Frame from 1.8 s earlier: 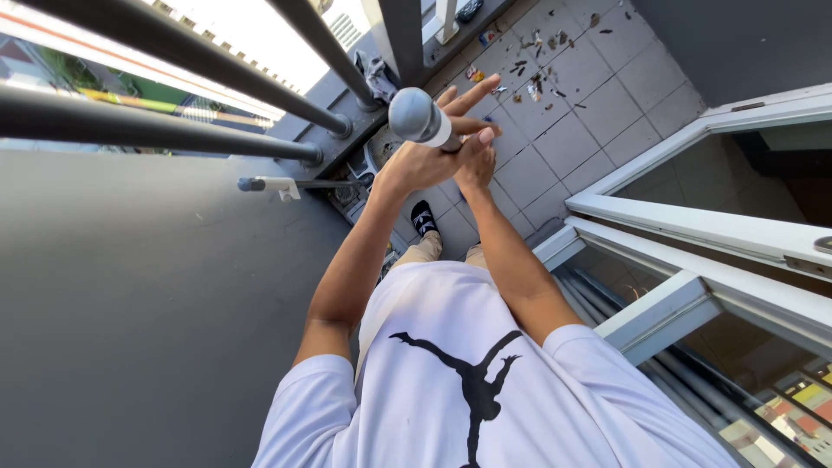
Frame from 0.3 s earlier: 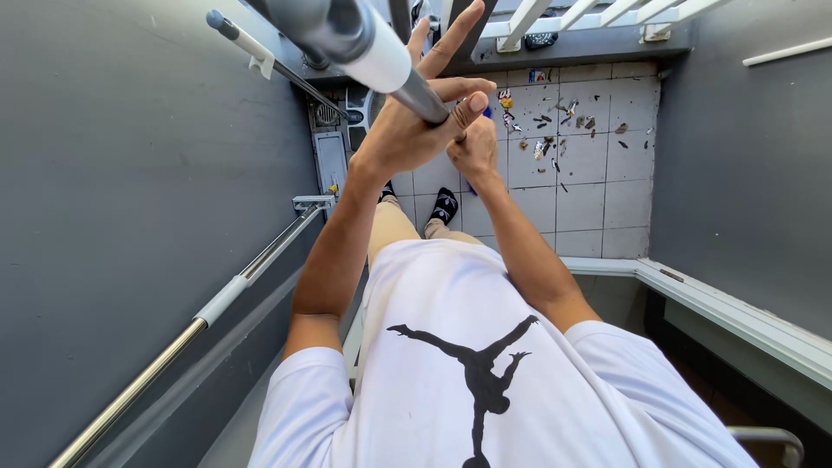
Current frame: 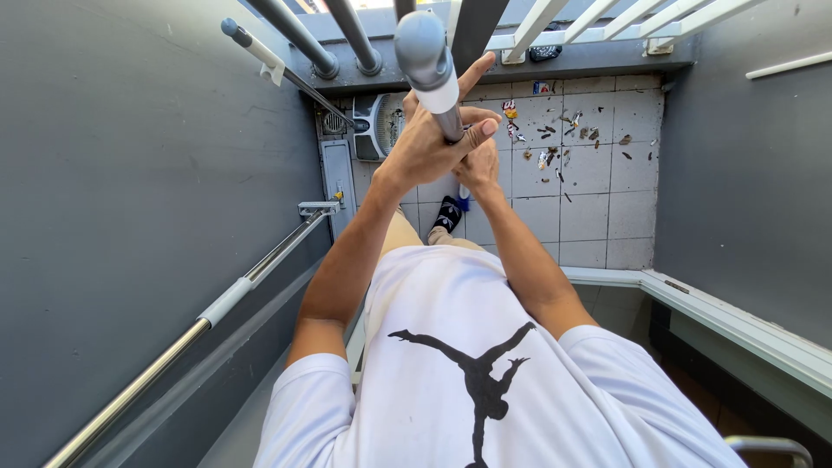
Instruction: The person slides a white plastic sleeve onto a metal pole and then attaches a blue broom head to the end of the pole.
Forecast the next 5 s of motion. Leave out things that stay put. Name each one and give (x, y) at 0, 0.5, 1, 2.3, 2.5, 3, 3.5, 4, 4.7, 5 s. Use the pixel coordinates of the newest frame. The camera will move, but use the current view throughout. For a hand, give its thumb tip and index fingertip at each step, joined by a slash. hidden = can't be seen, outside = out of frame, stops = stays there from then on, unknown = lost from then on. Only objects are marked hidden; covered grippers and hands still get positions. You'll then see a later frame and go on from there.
broom with grey pole and blue head: (452, 130) (446, 125) (438, 120) (378, 108) (380, 108) (381, 125) (376, 95) (447, 148) (458, 112) (448, 113)
left hand: (489, 125)/(496, 117) (486, 119)/(494, 107) (461, 111)/(464, 109) (394, 70)/(408, 60) (399, 79)/(410, 79) (389, 80)/(404, 78) (395, 66)/(410, 59) (452, 129)/(460, 123) (483, 81)/(487, 80) (485, 72)/(492, 72)
right hand: (442, 142)/(452, 143) (472, 136)/(475, 144) (463, 143)/(467, 146) (421, 128)/(421, 120) (419, 118)/(420, 112) (438, 131)/(446, 131) (418, 100)/(422, 96) (483, 166)/(488, 156) (490, 127)/(493, 126) (487, 123)/(495, 126)

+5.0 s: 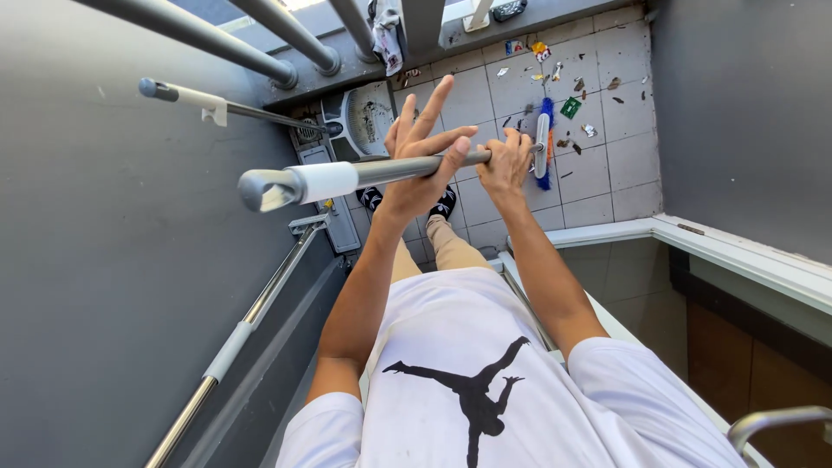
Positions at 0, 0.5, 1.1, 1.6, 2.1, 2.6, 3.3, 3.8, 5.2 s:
broom with grey pole and blue head: (435, 164) (454, 164) (434, 174) (385, 208) (293, 215) (273, 219) (336, 226) (309, 242) (306, 238)
left hand: (470, 145)/(476, 135) (520, 147)/(529, 134) (477, 165)/(479, 144) (405, 198)/(412, 180) (277, 192)/(294, 171) (245, 213)/(268, 185) (323, 219)/(335, 203) (277, 236)/(302, 214) (258, 236)/(277, 213)
right hand: (478, 151)/(487, 150) (482, 141)/(492, 140) (478, 155)/(484, 155) (418, 175)/(423, 168) (348, 178)/(357, 177) (351, 178)/(360, 178) (373, 176)/(387, 172) (355, 196)/(364, 193) (379, 211)/(378, 200)

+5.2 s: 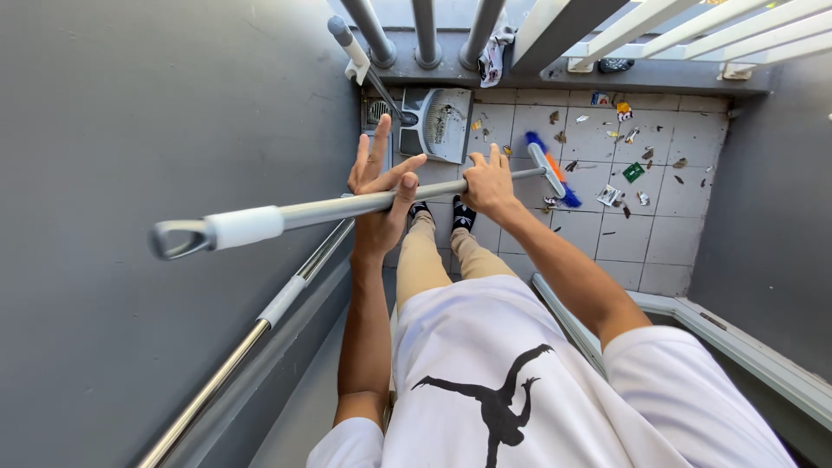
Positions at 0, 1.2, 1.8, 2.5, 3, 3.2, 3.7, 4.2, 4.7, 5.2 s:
broom with grey pole and blue head: (410, 195) (410, 192) (420, 166) (365, 145) (344, 137) (335, 136) (330, 145) (373, 156) (367, 158) (380, 160)
left hand: (414, 172)/(423, 157) (403, 194)/(419, 162) (447, 164)/(448, 150) (372, 126)/(399, 91) (320, 113)/(352, 81) (302, 108)/(342, 74) (271, 117)/(327, 90) (373, 136)/(382, 111) (379, 148)/(387, 115) (393, 136)/(405, 109)
right hand: (467, 195)/(468, 184) (455, 168)/(461, 165) (453, 173)/(459, 157) (414, 135)/(430, 122) (394, 131)/(410, 99) (387, 128)/(391, 98) (400, 137)/(395, 116) (442, 144)/(442, 122) (420, 140)/(422, 118) (430, 137)/(433, 119)

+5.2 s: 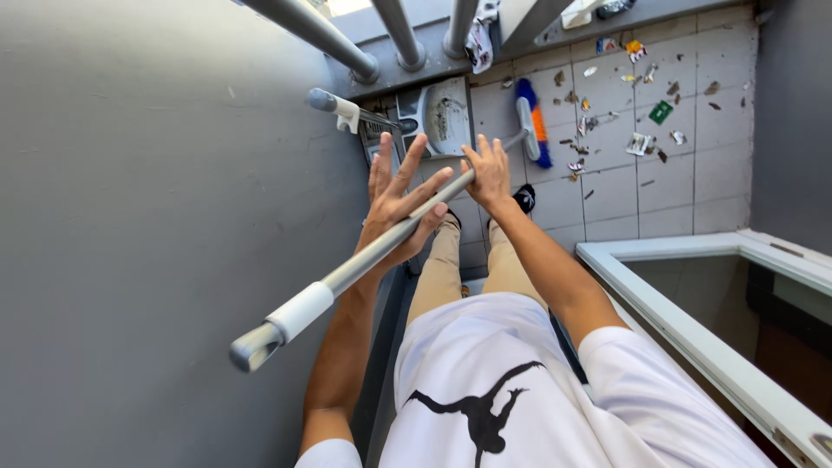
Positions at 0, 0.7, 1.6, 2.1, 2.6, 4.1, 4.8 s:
broom with grey pole and blue head: (426, 209) (425, 216) (426, 229) (427, 225) (413, 213) (391, 185) (404, 194)
grey long-handled dustpan: (433, 120) (433, 120) (433, 120) (433, 120) (433, 120) (418, 123) (415, 118)
left hand: (446, 203)/(450, 172) (457, 216)/(463, 181) (445, 239)/(449, 199) (450, 250)/(441, 197) (368, 136)/(343, 94) (346, 23)/outside (353, 33)/outside
right hand: (463, 164)/(463, 146) (465, 168)/(455, 145) (476, 191)/(464, 177) (458, 181)/(452, 173) (453, 176)/(446, 160) (437, 156)/(443, 147) (419, 167)/(428, 159)

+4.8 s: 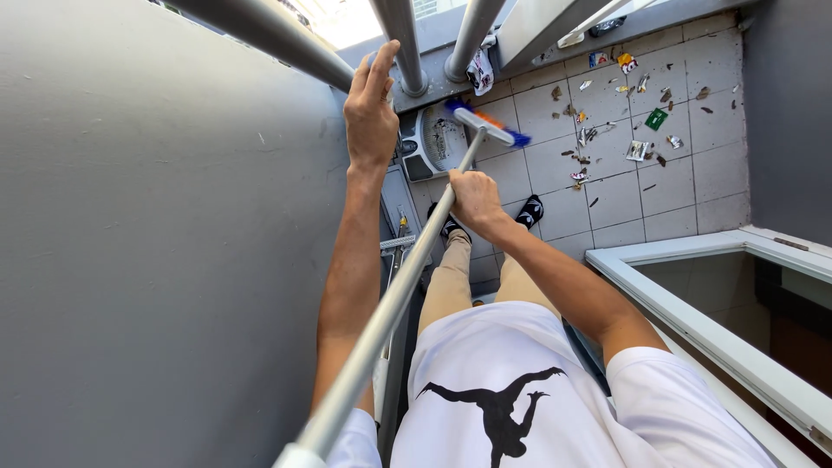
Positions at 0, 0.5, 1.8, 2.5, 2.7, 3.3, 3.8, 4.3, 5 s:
broom with grey pole and blue head: (435, 221) (427, 222) (399, 203) (432, 224) (416, 204) (418, 236) (421, 215) (435, 258) (419, 258)
grey long-handled dustpan: (433, 140) (427, 146) (421, 155) (420, 160) (420, 156) (419, 156) (416, 155) (406, 162) (398, 179)
left hand: (388, 82)/(395, 43) (400, 87)/(404, 54) (361, 57)/(356, 28) (380, 105)/(378, 81) (355, 70)/(348, 40) (356, 46)/(350, 11) (373, 64)/(373, 30) (373, 90)/(375, 59) (382, 122)/(385, 95)
right hand: (448, 194)/(456, 186) (445, 190)/(450, 185) (436, 177)/(439, 172) (455, 185)/(458, 174) (449, 174)/(459, 167) (431, 211)/(430, 195) (454, 182)/(460, 177) (434, 226)/(434, 216) (415, 231)/(416, 223)

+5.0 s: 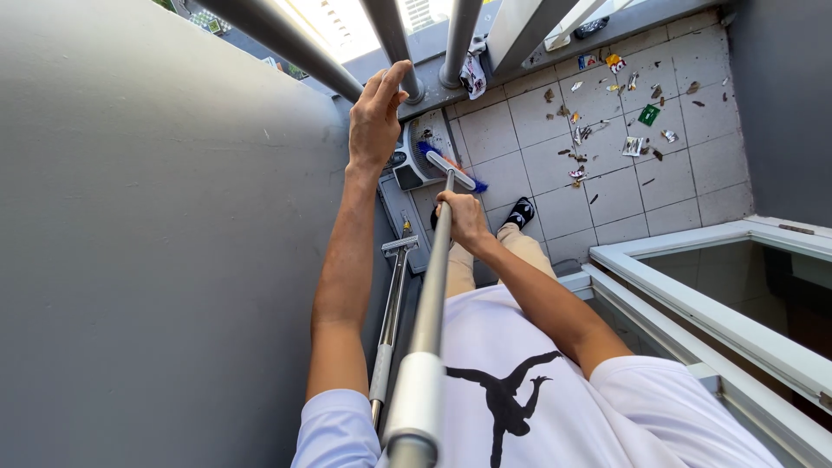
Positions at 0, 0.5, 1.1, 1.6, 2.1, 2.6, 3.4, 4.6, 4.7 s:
broom with grey pole and blue head: (442, 234) (482, 206) (563, 159) (616, 146) (643, 177) (663, 192) (626, 149) (607, 173) (605, 177)
grey long-handled dustpan: (421, 149) (454, 154) (517, 165) (538, 188) (539, 197) stops
left hand: (406, 91)/(409, 60) (436, 102)/(443, 78) (504, 136)/(514, 118) (493, 157)/(483, 126) (526, 161)/(504, 127) (748, 213)/(736, 203) (741, 122)/(723, 125) (734, 151)/(715, 144) (739, 158)/(718, 147)
right hand: (437, 207)/(438, 200) (484, 171)/(491, 170) (536, 151)/(541, 160) (575, 163)/(580, 162) (599, 179)/(604, 180) (604, 171)/(632, 145) (613, 141)/(621, 140) (600, 156)/(610, 162) (603, 157)/(613, 165)

